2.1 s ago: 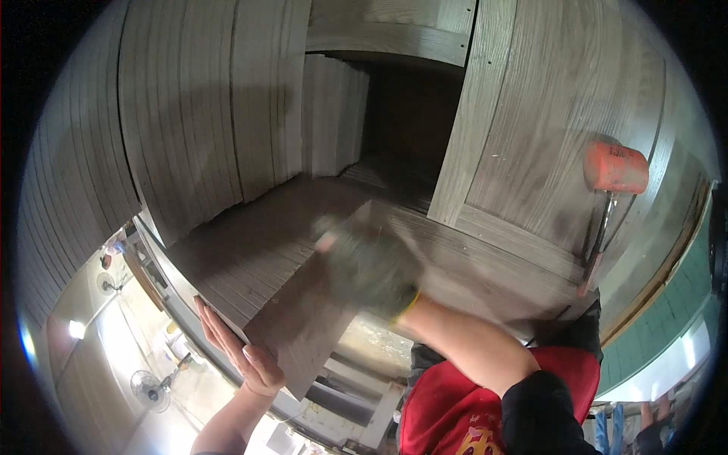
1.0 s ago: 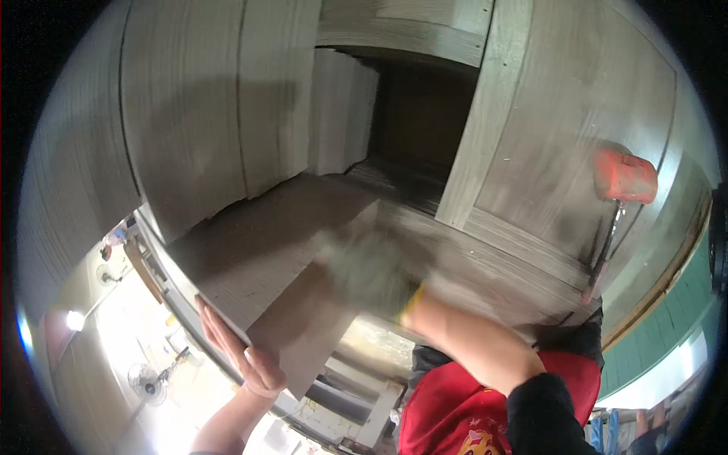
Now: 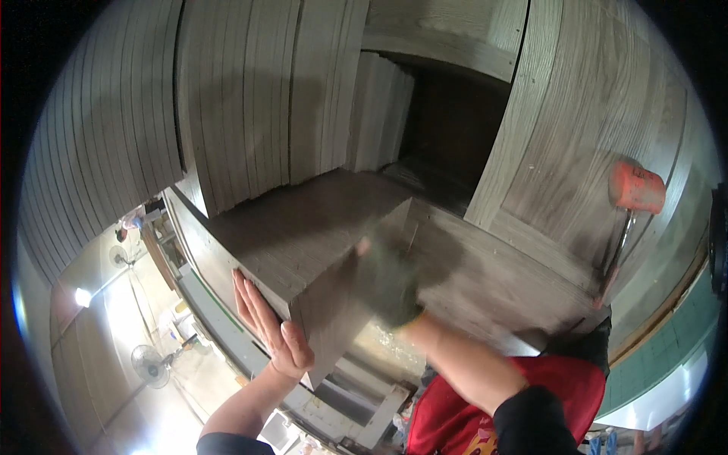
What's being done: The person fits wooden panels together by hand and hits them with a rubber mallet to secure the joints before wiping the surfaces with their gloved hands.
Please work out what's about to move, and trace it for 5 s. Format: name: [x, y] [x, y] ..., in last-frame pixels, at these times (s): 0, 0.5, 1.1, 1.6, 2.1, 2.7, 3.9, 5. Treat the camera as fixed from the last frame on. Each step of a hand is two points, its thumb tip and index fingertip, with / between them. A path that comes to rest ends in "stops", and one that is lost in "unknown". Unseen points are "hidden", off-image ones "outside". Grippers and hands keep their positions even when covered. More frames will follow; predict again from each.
flat metal utility blade: hidden [390, 194] [382, 189] [408, 176] [395, 187] [376, 204] [225, 359] hidden
right hand: [317, 315]/[311, 287] [406, 217]/[405, 203] [373, 255]/[379, 243] [418, 202]/[418, 192] [365, 266]/[356, 249] [380, 255]/[375, 236] [282, 361]/[272, 340] [399, 219]/[401, 211]

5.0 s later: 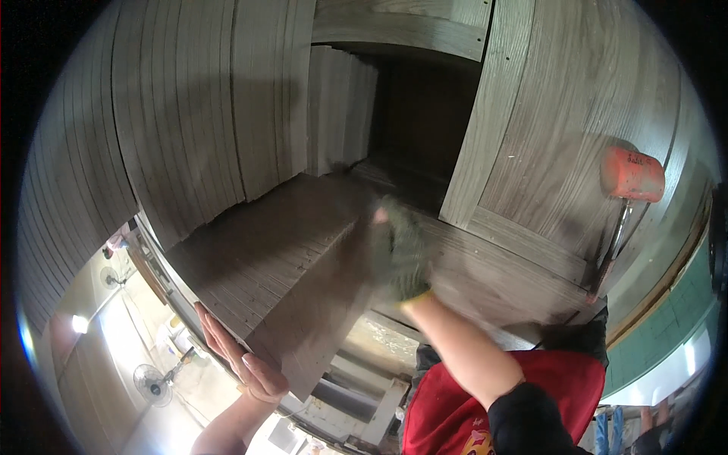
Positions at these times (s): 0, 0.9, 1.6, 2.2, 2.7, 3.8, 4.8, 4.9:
flat metal utility blade: hidden [384, 174] hidden hidden [229, 367] [375, 180] hidden hidden
right hand: [371, 224]/[374, 215] [394, 201]/[395, 190] [331, 299]/[326, 277] [333, 293]/[333, 270] [306, 332]/[302, 303] [384, 211]/[390, 205] [287, 335]/[283, 317] [276, 350]/[267, 338]

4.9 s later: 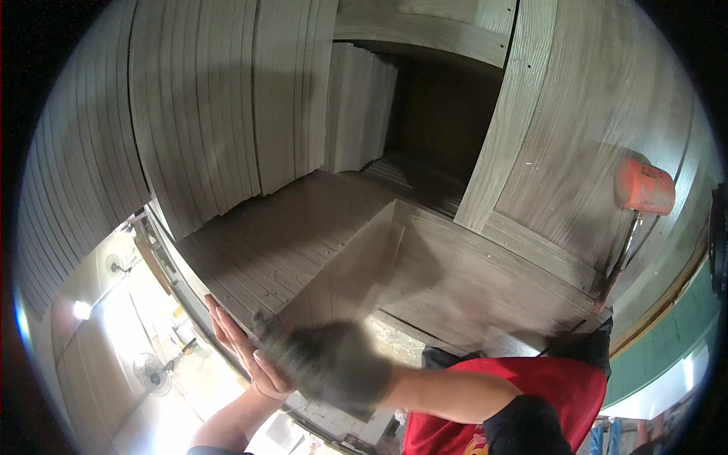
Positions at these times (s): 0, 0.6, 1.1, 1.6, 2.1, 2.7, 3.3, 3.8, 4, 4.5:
flat metal utility blade: hidden hidden hidden [393, 187] [392, 182] [390, 175] [353, 208] [205, 367] [259, 316] [385, 207]
left hand: [253, 342]/[215, 303] [263, 351]/[220, 305] [256, 351]/[219, 304] [254, 352]/[216, 305] [259, 353]/[220, 300] [256, 355]/[215, 303] [261, 352]/[218, 308] [260, 342]/[219, 300] [269, 347]/[225, 301] [265, 351]/[225, 301]
right hand: [288, 345]/[280, 333] [325, 304]/[314, 284] [307, 351]/[286, 322] [403, 216]/[403, 205] [390, 224]/[386, 202] [399, 207]/[399, 207] [346, 264]/[349, 249] [271, 372]/[265, 354] [307, 336]/[302, 327] [394, 230]/[396, 218]

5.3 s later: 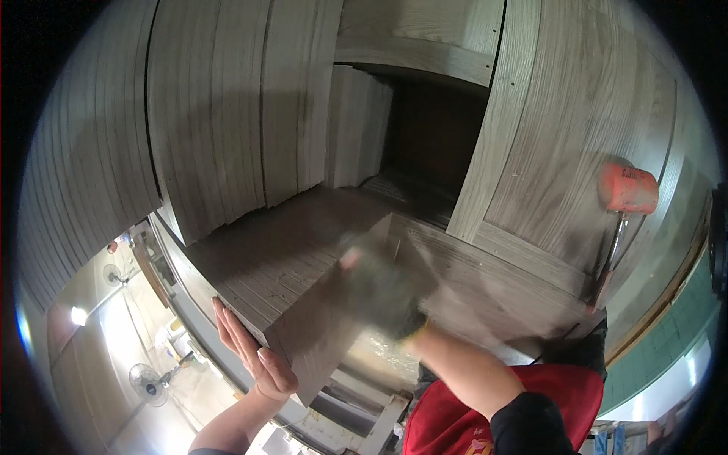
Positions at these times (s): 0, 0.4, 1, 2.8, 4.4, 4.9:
right hand: [345, 284]/[339, 269] [330, 297]/[324, 271] [291, 359]/[279, 342] [379, 245]/[381, 235] [314, 331]/[319, 297] [270, 374]/[251, 357]

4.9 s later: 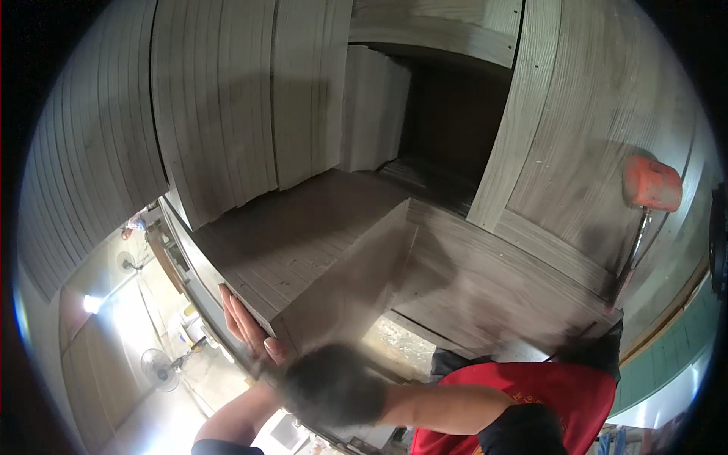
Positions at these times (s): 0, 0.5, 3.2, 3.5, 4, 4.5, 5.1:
flat metal utility blade: hidden [367, 207] [555, 177] stops
left hand: [269, 339]/[232, 295] [275, 339]/[238, 292] [265, 342]/[240, 302] [268, 341]/[234, 293] [264, 338]/[229, 289] [278, 337]/[236, 298] [385, 225]/[382, 223]
right hand: [285, 359]/[266, 341] [348, 293]/[346, 281] [295, 301]/[273, 260] [365, 183]/[368, 193] [390, 202]/[398, 182] [536, 296]/[527, 274] [532, 291]/[519, 271]

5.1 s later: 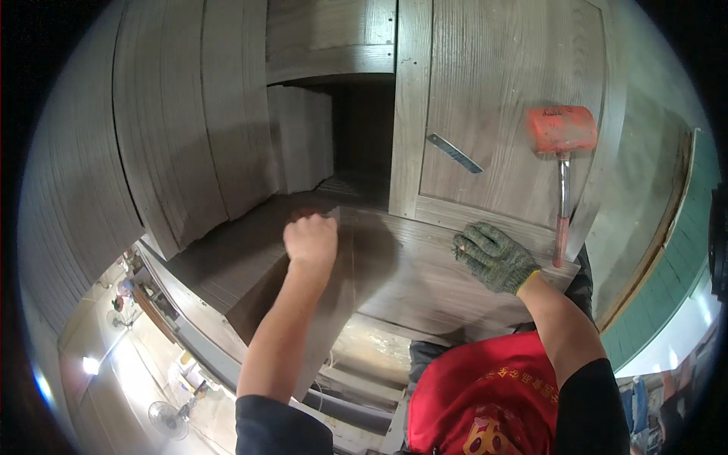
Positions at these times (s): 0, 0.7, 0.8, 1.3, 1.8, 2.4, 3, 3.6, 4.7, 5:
left hand: [322, 233]/[320, 233] [311, 243]/[312, 244] [263, 278]/[261, 277] [240, 294]/[231, 289] [234, 297]/[233, 293] [340, 239]/[328, 209] [310, 251]/[311, 242] [318, 249]/[316, 242] [235, 301]/[230, 301] [264, 293]/[261, 282]

